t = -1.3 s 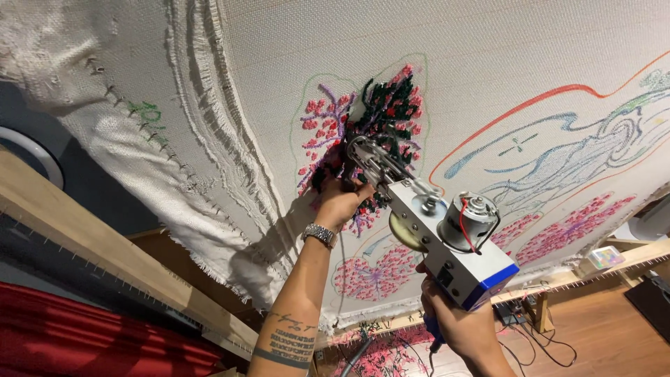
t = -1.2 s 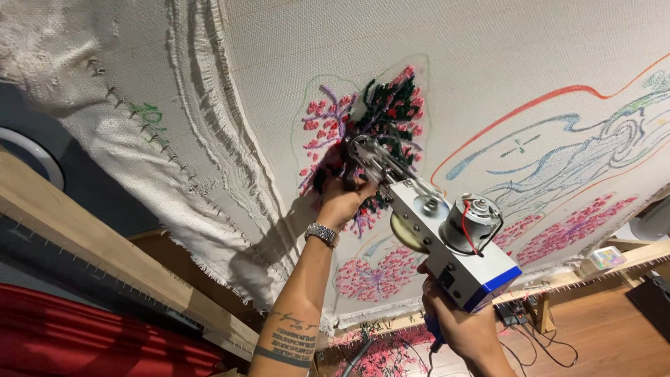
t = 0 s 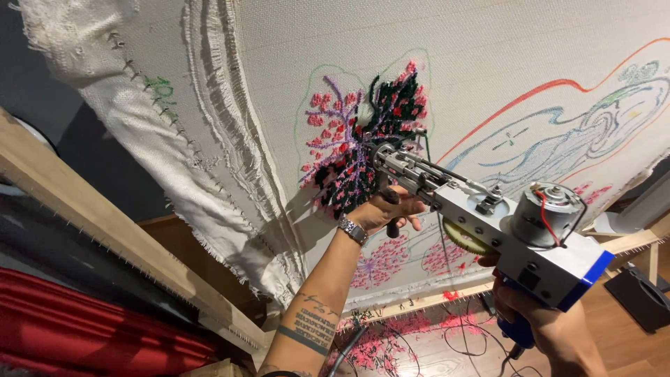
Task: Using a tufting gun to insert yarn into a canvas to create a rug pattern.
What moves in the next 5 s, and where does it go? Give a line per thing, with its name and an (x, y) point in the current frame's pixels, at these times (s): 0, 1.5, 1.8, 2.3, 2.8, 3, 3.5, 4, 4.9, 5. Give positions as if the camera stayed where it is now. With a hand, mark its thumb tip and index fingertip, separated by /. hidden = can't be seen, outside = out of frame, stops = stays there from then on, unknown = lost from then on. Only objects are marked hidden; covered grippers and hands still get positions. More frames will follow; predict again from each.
silver and blue tufting gun: (494, 228) (411, 222) (423, 228) (439, 230) (448, 231) (468, 228) (494, 230) (469, 220) (431, 224) (435, 225)
left hand: (421, 209)/(418, 211) (360, 184)/(360, 184) (363, 183)/(355, 185) (374, 184)/(372, 179) (374, 181)/(376, 179) (385, 178)/(381, 181) (413, 211)/(409, 215) (397, 194)/(392, 201) (370, 180)/(364, 192) (374, 180)/(366, 192)
right hand: (501, 293)/(496, 269) (416, 286)/(420, 274) (416, 286)/(412, 272) (428, 291)/(424, 273) (437, 299)/(430, 272) (464, 296)/(460, 270) (503, 307)/(490, 266) (473, 284)/(465, 257) (422, 288)/(417, 270) (425, 291)/(422, 271)

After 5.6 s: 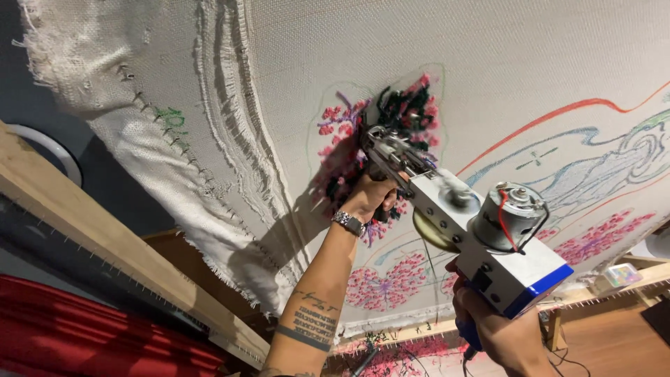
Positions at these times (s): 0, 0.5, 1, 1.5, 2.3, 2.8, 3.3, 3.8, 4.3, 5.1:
silver and blue tufting gun: (469, 227) (521, 226) (533, 229) (546, 233) (533, 237) (530, 234) (528, 234) (524, 234) (522, 233) (527, 235)
left hand: (406, 177)/(397, 185) (426, 202)/(443, 194) (440, 204)/(450, 208) (365, 135)/(355, 111) (352, 132)/(351, 130) (345, 122)/(344, 116) (344, 124)/(343, 122) (344, 124)/(343, 120) (349, 125)/(346, 123) (356, 133)/(351, 124)
right hand: (461, 296)/(456, 271) (533, 297)/(514, 265) (550, 300)/(525, 271) (554, 308)/(530, 270) (545, 312)/(524, 277) (542, 311)/(521, 277) (539, 311)/(519, 276) (537, 312)/(516, 277) (535, 312)/(515, 278) (539, 314)/(522, 280)

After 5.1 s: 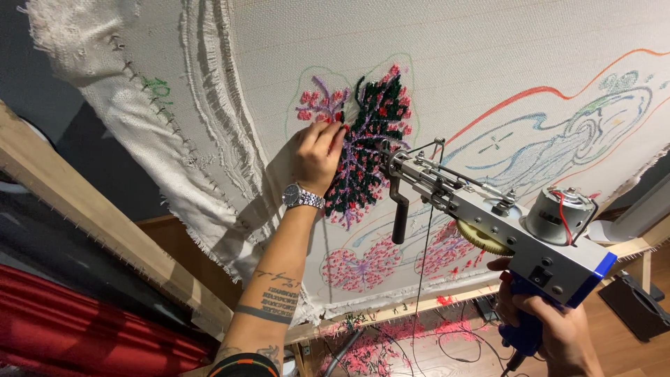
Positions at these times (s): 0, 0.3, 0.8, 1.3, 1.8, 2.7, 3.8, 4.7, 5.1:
silver and blue tufting gun: (505, 227) (507, 230) (505, 229) (501, 226) (493, 214) (485, 209) (415, 204) (432, 210) (447, 205)
left hand: (342, 131)/(337, 122) (333, 125)/(331, 123) (341, 131)/(338, 126) (359, 165)/(342, 178) (419, 202)/(424, 207) (419, 196)/(413, 193) (369, 177)/(364, 179) (377, 177)/(378, 176) (388, 174)/(375, 177)
right hand: (517, 301)/(501, 269) (522, 304)/(503, 270) (521, 301)/(502, 271) (515, 298)/(494, 267) (512, 286)/(498, 255) (500, 277)/(487, 249) (413, 257)/(411, 242) (426, 270)/(425, 250) (448, 267)/(444, 246)

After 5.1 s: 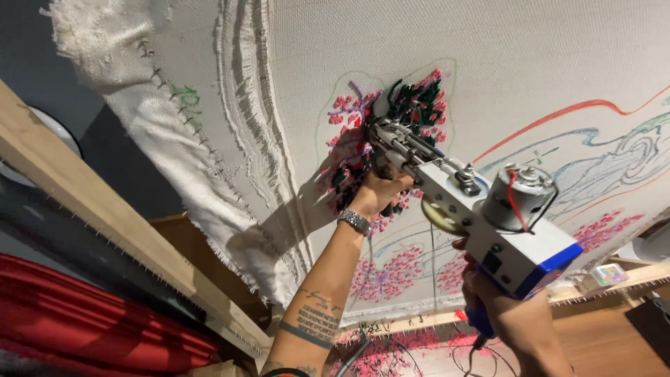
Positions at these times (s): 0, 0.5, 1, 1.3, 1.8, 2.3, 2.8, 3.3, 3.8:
silver and blue tufting gun: (473, 215) (516, 214) (503, 213) (502, 208) (457, 198) (455, 200) (469, 201) (521, 216) (416, 242)
left hand: (412, 179)/(398, 182) (435, 197)/(443, 192) (430, 202)/(435, 201) (429, 199)/(431, 201) (406, 177)/(408, 180) (401, 173)/(401, 173) (407, 171)/(407, 165) (433, 186)/(434, 198) (341, 240)/(344, 239)
right hand: (473, 277)/(470, 256) (523, 288)/(512, 257) (512, 289)/(501, 256) (510, 281)/(507, 257) (458, 263)/(456, 241) (455, 262)/(447, 243) (463, 269)/(456, 247) (561, 270)/(516, 252) (490, 175)/(451, 176)

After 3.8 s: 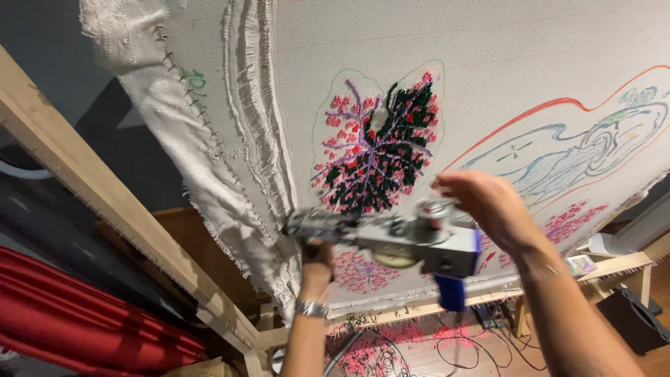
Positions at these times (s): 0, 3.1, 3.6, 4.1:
silver and blue tufting gun: (403, 241) hidden (374, 285) (374, 291)
right hand: (476, 177)/(438, 177) (391, 125)/(394, 122) (394, 121)/(399, 123) (393, 130)/(397, 132)

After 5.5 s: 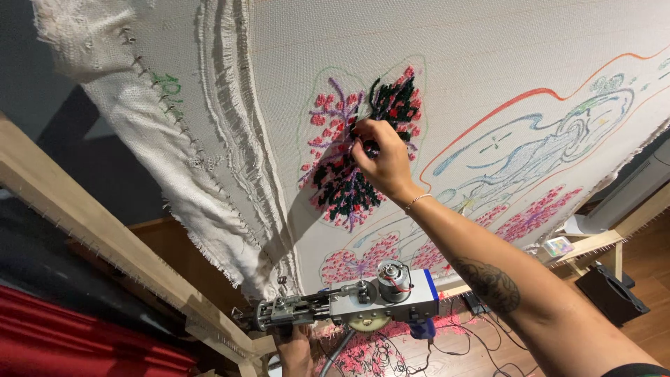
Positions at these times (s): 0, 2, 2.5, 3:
silver and blue tufting gun: (363, 302) hidden hidden (353, 324)
right hand: (358, 141)/(362, 129) (349, 107)/(354, 105) (359, 112)/(370, 112) (392, 129)/(393, 125)

